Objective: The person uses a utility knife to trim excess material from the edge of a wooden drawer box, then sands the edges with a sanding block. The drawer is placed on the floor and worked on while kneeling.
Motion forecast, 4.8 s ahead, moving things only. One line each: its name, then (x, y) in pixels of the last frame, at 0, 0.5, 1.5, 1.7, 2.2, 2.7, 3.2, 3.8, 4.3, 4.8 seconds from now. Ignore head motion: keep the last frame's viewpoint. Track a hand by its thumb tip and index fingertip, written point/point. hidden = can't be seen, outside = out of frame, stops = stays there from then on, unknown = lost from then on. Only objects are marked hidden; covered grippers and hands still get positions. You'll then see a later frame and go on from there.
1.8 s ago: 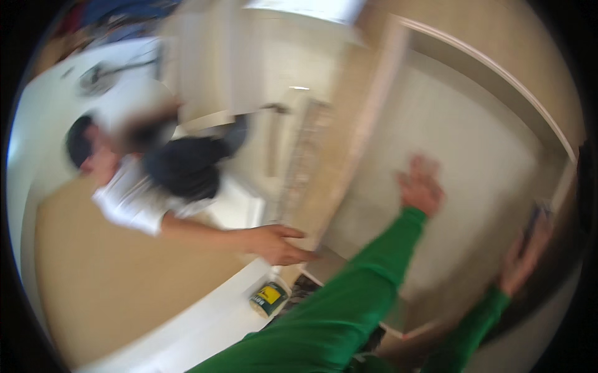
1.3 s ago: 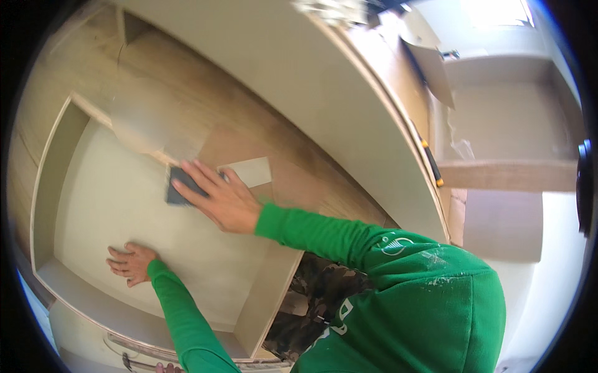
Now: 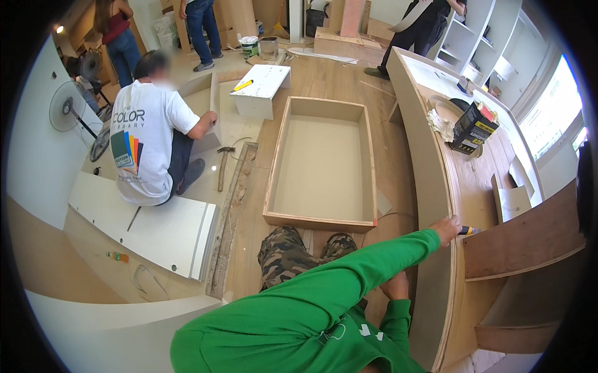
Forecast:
dark gray folded sandpaper block: hidden (373, 277) (371, 282) (381, 270) (374, 215) (373, 144) (374, 150) (371, 127) (353, 105) (366, 109)
black and yellow utility knife: (464, 230) (309, 213) (467, 201) (465, 217) (465, 217) hidden hidden hidden hidden hidden
left hand: (445, 240)/(453, 232) (306, 225)/(309, 211) (459, 216)/(451, 199) (398, 222)/(394, 210) (336, 223)/(323, 224) (319, 154)/(314, 146) (319, 157)/(314, 148) stops
right hand: (383, 274)/(385, 270) (376, 282)/(377, 273) (369, 289)/(374, 277) (378, 272)/(384, 261) (361, 224)/(371, 210) (366, 154)/(370, 142) (367, 158)/(371, 146) (364, 135)/(369, 124) (345, 112)/(349, 104) (359, 115)/(363, 109)

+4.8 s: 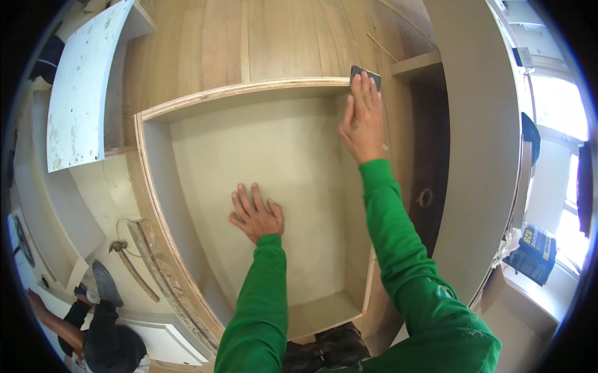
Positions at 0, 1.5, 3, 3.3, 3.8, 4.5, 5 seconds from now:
dark gray folded sandpaper block: (365, 80) (196, 86) (141, 98) (149, 146) (144, 125) (303, 64) (170, 95)
left hand: (267, 201)/(254, 184) (243, 234)/(226, 219) (246, 236)/(227, 221) (245, 237)/(228, 222) (244, 237)/(225, 222) (238, 237)/(221, 222) (235, 236)/(217, 222)
right hand: (347, 98)/(356, 77) (189, 114)/(186, 88) (144, 133)/(134, 105) (160, 181)/(144, 153) (148, 153)/(133, 125) (286, 89)/(293, 62) (177, 134)/(167, 103)

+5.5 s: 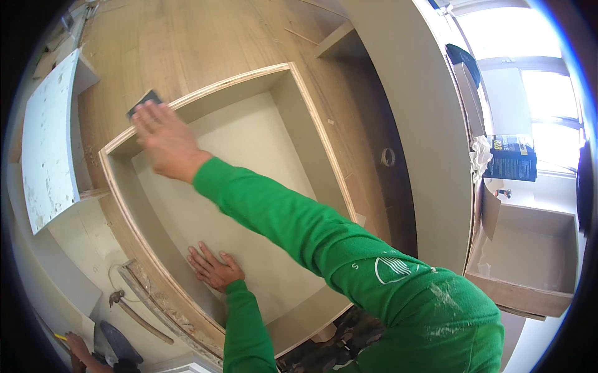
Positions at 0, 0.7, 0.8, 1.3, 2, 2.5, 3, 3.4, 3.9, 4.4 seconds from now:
dark gray folded sandpaper block: (145, 107) (295, 73) (287, 59) (284, 60) (270, 60) (183, 84) (112, 134) (165, 96) (168, 280) (203, 321)
left hand: (219, 252)/(198, 242) (219, 254)/(198, 244) (217, 253)/(197, 244) (219, 253)/(198, 243) (222, 253)/(200, 243) (221, 251)/(200, 242) (222, 252)/(201, 242) (227, 250)/(205, 240) (230, 246)/(207, 237) (231, 254)/(210, 247)
right hand: (157, 142)/(145, 119) (290, 95)/(290, 72) (284, 80)/(281, 58) (282, 78)/(281, 57) (260, 79)/(263, 58) (186, 112)/(177, 89) (124, 161)/(109, 141) (172, 116)/(166, 97) (188, 275)/(161, 279) (222, 316)/(198, 322)

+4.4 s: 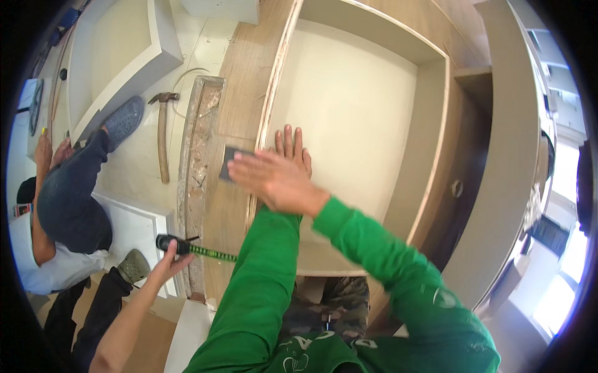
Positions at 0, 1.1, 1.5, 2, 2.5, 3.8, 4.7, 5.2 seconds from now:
dark gray folded sandpaper block: (237, 166) (242, 240) (233, 197) (254, 112) (272, 61) (323, 43) (331, 294) (374, 270)
left hand: (303, 147)/(294, 126) (263, 259)/(246, 237) (260, 253)/(244, 236) (259, 256)/(246, 239) (258, 259)/(243, 239) (248, 246)/(231, 230) (288, 298)/(289, 285) (250, 266)/(246, 256)
right hand: (258, 178)/(234, 160) (259, 255)/(235, 245) (249, 218)/(230, 202) (260, 140)/(250, 115) (269, 85)/(263, 62) (337, 39)/(332, 33) (339, 297)/(337, 287) (379, 275)/(386, 259)

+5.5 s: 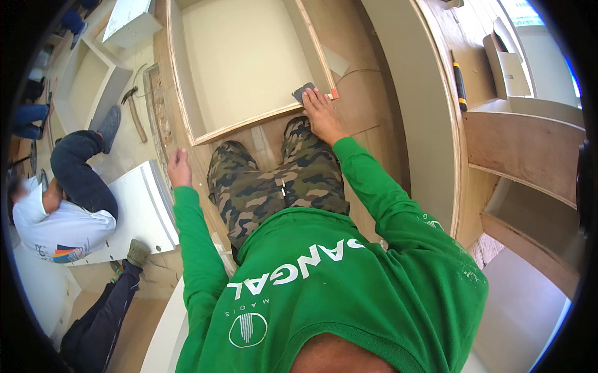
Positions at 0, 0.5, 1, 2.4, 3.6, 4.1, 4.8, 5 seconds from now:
dark gray folded sandpaper block: (306, 95) (238, 118) (249, 123) (263, 116) (204, 143) (213, 138) (323, 106) (319, 96)
left hand: (182, 149)/(176, 147) (183, 131)/(188, 134) (193, 137)/(186, 131) (194, 139)/(189, 136) (170, 110)/(195, 126) (157, 136)/(176, 138) (276, 106)/(269, 113) (274, 109)/(267, 113)
right hand: (312, 108)/(307, 89) (254, 133)/(240, 120) (267, 138)/(254, 123) (280, 130)/(257, 117) (220, 153)/(198, 150) (224, 153)/(203, 144) (319, 123)/(318, 101) (316, 112)/(315, 93)

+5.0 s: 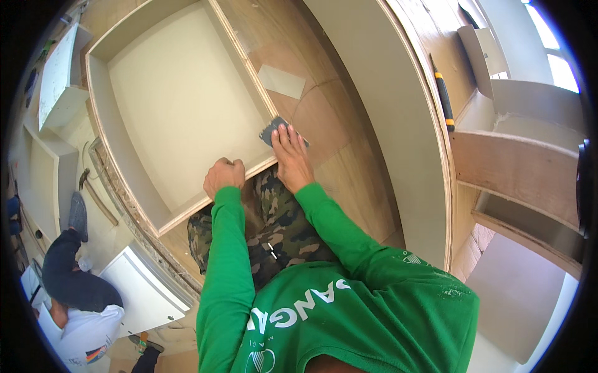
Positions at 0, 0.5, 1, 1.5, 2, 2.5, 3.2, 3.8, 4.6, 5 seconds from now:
dark gray folded sandpaper block: (281, 134) (282, 132) (287, 142) (289, 133) (292, 128) (297, 118) (165, 276) (215, 248) (255, 258) (261, 251)
left hand: (235, 163)/(229, 166) (234, 166)/(227, 170) (234, 165)/(226, 168) (240, 159)/(236, 162) (242, 155)/(241, 157) (245, 141)/(245, 142) (167, 281)/(164, 275) (217, 254)/(218, 236) (217, 272)/(235, 249) (225, 264)/(233, 247)
right hand: (282, 154)/(275, 133) (291, 155)/(282, 131) (283, 158)/(279, 134) (290, 148)/(284, 125) (291, 141)/(285, 120) (298, 115)/(296, 94) (273, 197)/(273, 194) (253, 226)/(249, 224) (283, 227)/(269, 228) (276, 230)/(270, 217)

